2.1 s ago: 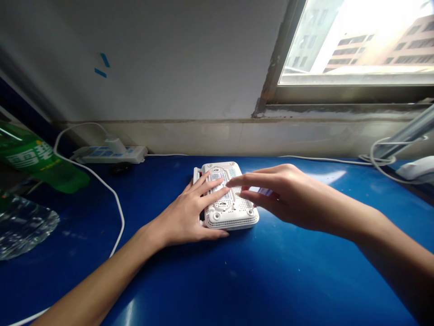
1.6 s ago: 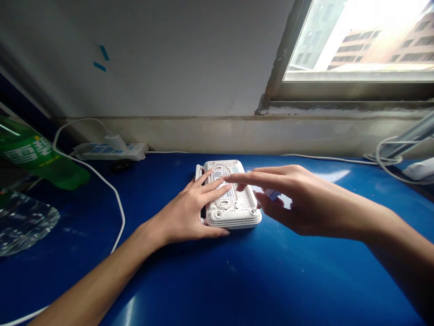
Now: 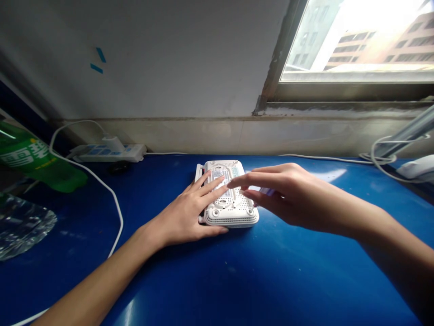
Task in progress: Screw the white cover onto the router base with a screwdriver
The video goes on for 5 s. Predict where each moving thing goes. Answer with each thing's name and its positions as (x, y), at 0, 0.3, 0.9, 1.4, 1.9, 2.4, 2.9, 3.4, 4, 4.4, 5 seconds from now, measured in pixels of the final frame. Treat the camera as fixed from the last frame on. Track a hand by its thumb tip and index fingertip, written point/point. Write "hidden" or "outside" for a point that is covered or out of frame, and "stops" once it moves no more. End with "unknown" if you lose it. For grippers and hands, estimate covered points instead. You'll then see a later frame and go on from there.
screwdriver with clear purple handle: (266, 192) (262, 194) (264, 191) (267, 192) (265, 190) (268, 193) (266, 192) (260, 187) (256, 189) (261, 188) (261, 190)
right hand: (250, 197)/(228, 191) (247, 199)/(227, 195) (252, 195)/(227, 185) (256, 193)/(225, 179) (251, 195)/(227, 182) (256, 197)/(222, 179) (258, 199)/(226, 176) (254, 200)/(245, 189) (254, 203)/(238, 181) (250, 203)/(254, 171) (254, 205)/(255, 170)

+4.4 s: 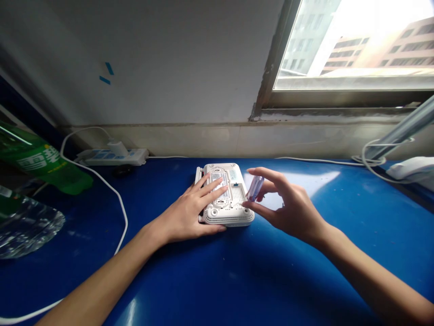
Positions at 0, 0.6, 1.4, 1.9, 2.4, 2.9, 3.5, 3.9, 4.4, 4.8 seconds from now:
screwdriver with clear purple handle: (255, 188) (255, 190) (277, 169) (289, 163) (307, 153) (312, 155) (311, 155) (311, 155) (311, 158) (310, 159)
metal screwdriver shaft: hidden hidden (252, 200) (260, 189) (287, 178) (293, 176) (293, 177) (292, 177) (300, 183) (298, 184)
small dark screw: hidden hidden (249, 206) (252, 195) (262, 191) (274, 196) (274, 197) (278, 200) stops
right hand: (246, 203)/(249, 173) (250, 204)/(249, 172) (257, 189)/(281, 149) (269, 174)/(291, 147) (294, 161)/(305, 136) (301, 160)/(310, 140) (304, 160)/(310, 141) (303, 160)/(309, 141) (300, 168)/(306, 145) (298, 170)/(305, 146)

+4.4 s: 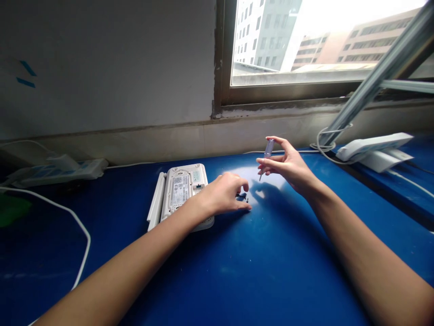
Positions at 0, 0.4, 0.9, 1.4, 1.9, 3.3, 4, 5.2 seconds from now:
white perforated router cover: (188, 192) (188, 192) (188, 192) (188, 196) (183, 202) (170, 202) stops
white router base with circuit board: (183, 202) (183, 202) (183, 202) (185, 206) (178, 212) (168, 209) stops
screwdriver with clear purple handle: (268, 151) (267, 152) (266, 152) (253, 155) (248, 160) (197, 201) (184, 193) (207, 196)
metal screwdriver shaft: (261, 177) (260, 177) (258, 177) (239, 179) (234, 185) (224, 196) (227, 171) (225, 162)
left hand: (251, 211)/(247, 196) (246, 199)/(248, 199) (244, 197)/(245, 193) (205, 201)/(196, 175) (186, 229)/(193, 188) (192, 206)/(199, 197) (182, 197)/(185, 188) (190, 219)/(191, 183)
right hand: (257, 162)/(265, 138) (256, 164)/(265, 139) (255, 163)/(264, 139) (240, 161)/(254, 143) (232, 166)/(249, 147) (208, 202)/(214, 198) (218, 176)/(223, 177) (215, 176)/(216, 174)

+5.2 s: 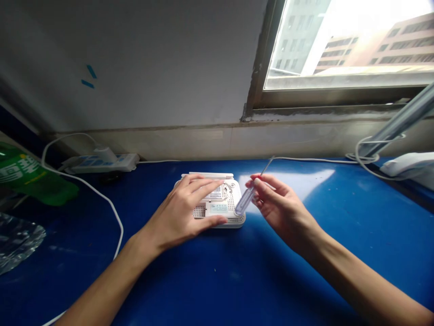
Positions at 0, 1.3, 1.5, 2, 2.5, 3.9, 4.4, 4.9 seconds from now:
screwdriver with clear purple handle: (245, 199) (283, 196) (285, 198) (282, 200) (279, 194) (273, 196) (273, 188) (274, 197)
metal screwdriver shaft: (267, 167) (254, 203) (256, 205) (253, 203) (250, 194) (246, 192) (251, 182) (248, 193)
left hand: (224, 220)/(224, 185) (211, 230)/(215, 186) (210, 230)/(216, 186) (213, 226)/(214, 179) (210, 232)/(217, 183) (205, 228)/(209, 181) (207, 224)/(209, 175) (216, 215)/(209, 170)
right hand: (256, 180)/(254, 178) (266, 201)/(264, 204) (267, 204)/(264, 206) (262, 204)/(262, 207) (260, 197)/(257, 198) (257, 196)/(253, 199) (258, 189)/(254, 190) (255, 196)/(252, 196)

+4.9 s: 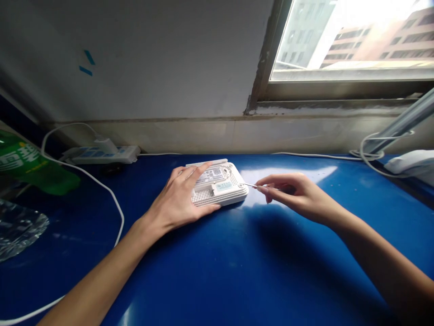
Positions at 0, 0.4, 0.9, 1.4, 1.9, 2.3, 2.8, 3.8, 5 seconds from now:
white perforated router cover: (212, 184) (213, 185) (215, 186) (214, 178) (217, 182) (218, 182) (216, 177) (221, 192) (198, 159)
white router base with circuit board: (213, 192) (214, 193) (216, 193) (217, 188) (217, 189) (218, 189) (218, 188) (222, 208) (219, 208)
screwdriver with clear purple handle: (277, 190) (267, 200) (267, 203) (253, 197) (262, 214) (258, 217) (243, 211) (271, 197) (266, 218)
metal screwdriver shaft: (250, 186) (242, 199) (240, 197) (234, 182) (231, 208) (230, 209) (225, 198) (254, 181) hidden
left hand: (217, 207)/(211, 163) (199, 225)/(205, 168) (208, 217)/(210, 167) (210, 206)/(205, 160) (224, 215)/(209, 169) (223, 213)/(208, 171) (220, 206)/(206, 169) (207, 221)/(216, 167) (184, 163)/(177, 166)
right hand: (258, 189)/(254, 189) (252, 201)/(248, 204) (248, 201)/(241, 201) (239, 193)/(234, 192) (241, 214)/(238, 220) (240, 213)/(239, 225) (234, 207)/(235, 218) (260, 192)/(252, 191) (248, 194)/(258, 152)

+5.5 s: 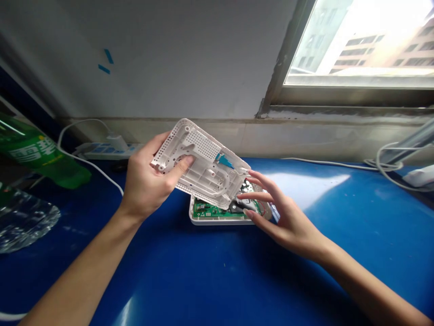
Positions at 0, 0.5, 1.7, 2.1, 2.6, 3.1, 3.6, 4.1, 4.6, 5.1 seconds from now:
white perforated router cover: (201, 164) (195, 171) (201, 189) (200, 187) (202, 186) stops
left hand: (194, 156)/(183, 132) (190, 160)/(180, 129) (183, 159)/(187, 153) (192, 163)/(189, 157) (193, 161)/(190, 155) (193, 164)/(191, 156) (198, 168)/(191, 154) (200, 167)/(192, 154) (200, 168)/(192, 154) (196, 167)/(190, 154)
right hand: (250, 210)/(250, 174) (236, 186)/(241, 177) (224, 182)/(226, 184) (226, 181)/(223, 182) (222, 178)/(222, 176) (221, 177)/(222, 178) (221, 178)/(224, 182) (224, 179)/(228, 184) stops

